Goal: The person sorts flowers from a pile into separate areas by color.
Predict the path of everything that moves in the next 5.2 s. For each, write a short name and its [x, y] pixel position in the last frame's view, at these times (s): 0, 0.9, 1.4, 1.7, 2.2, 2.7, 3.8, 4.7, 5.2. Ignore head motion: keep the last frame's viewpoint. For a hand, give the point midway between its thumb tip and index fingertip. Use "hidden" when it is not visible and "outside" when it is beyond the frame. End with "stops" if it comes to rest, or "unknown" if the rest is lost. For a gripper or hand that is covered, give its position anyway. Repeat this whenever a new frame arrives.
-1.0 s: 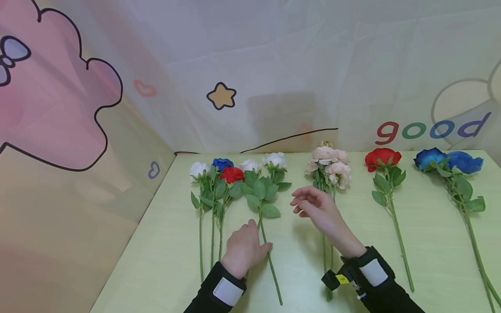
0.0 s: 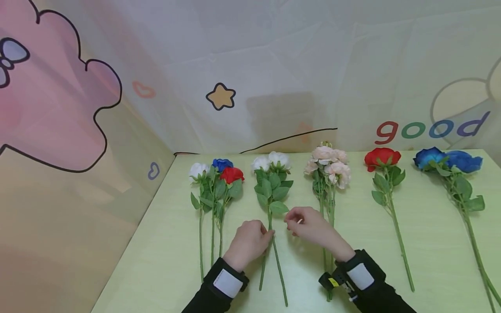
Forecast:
white rose: [269, 211] [271, 211] [266, 209] [266, 209] [260, 184] stops
red rose: [222, 216] [222, 216] [222, 216] [222, 216] [222, 216] [222, 216] [213, 207] [275, 179] [278, 179]
left hand: [272, 232] [271, 249] [269, 249] [267, 245] [239, 230] [224, 238] [222, 225] [280, 198] [285, 195]
right hand: [287, 218] [282, 239] [273, 233] [274, 231] [266, 217] [259, 216] [271, 215] [296, 217] [286, 226]

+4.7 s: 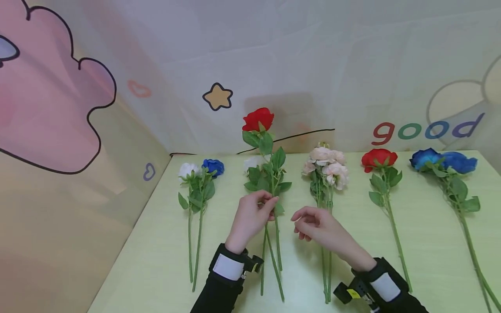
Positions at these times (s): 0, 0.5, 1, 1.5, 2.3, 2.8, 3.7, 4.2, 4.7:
red rose: [273, 180] [276, 180] [279, 183] [284, 179] [363, 174] [390, 193] [385, 201] stops
left hand: [278, 199] [283, 196] [286, 198] [288, 197] [317, 201] [320, 204] stops
right hand: [294, 218] [284, 227] [284, 229] [291, 226] [368, 226] [402, 240] [391, 227] [392, 229] unknown

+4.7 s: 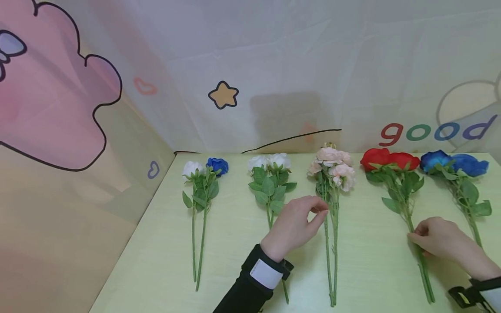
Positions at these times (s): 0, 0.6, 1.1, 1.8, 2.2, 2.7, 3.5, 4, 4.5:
blue rose: [205, 210] [205, 210] [205, 210] [205, 210] [205, 210] [205, 210] [207, 210] [214, 212] [218, 208]
left hand: [326, 208] [325, 208] [314, 205] [300, 201] [269, 209] [225, 218] [211, 225] [221, 228] [227, 222]

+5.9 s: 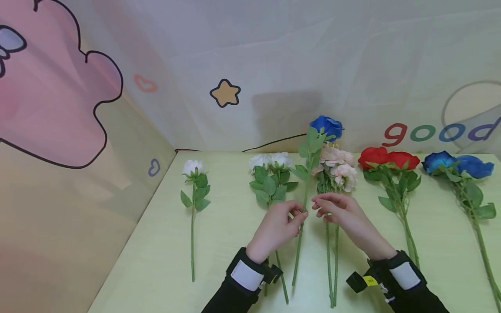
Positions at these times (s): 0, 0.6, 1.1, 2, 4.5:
blue rose: [306, 191] [323, 194] [324, 194] [386, 192] [468, 209]
left hand: [307, 211] [319, 221] [319, 222] [321, 210] [320, 207]
right hand: [315, 196] [315, 201] [317, 202] [376, 198] unknown

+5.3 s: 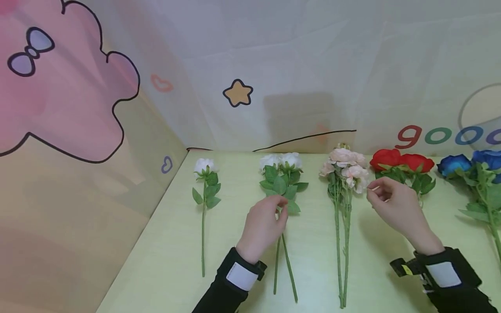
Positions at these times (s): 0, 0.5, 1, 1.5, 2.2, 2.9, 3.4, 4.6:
white rose: [204, 204] [204, 204] [204, 204] [204, 204] [204, 204] [210, 206] [218, 207] [283, 199]
left hand: [288, 202] [267, 207] [234, 210] [213, 215] [210, 223] [219, 219] [227, 219] [283, 223]
right hand: [365, 189] [333, 194] [299, 195] [274, 203] [272, 207] [273, 206] [280, 206] [312, 203]

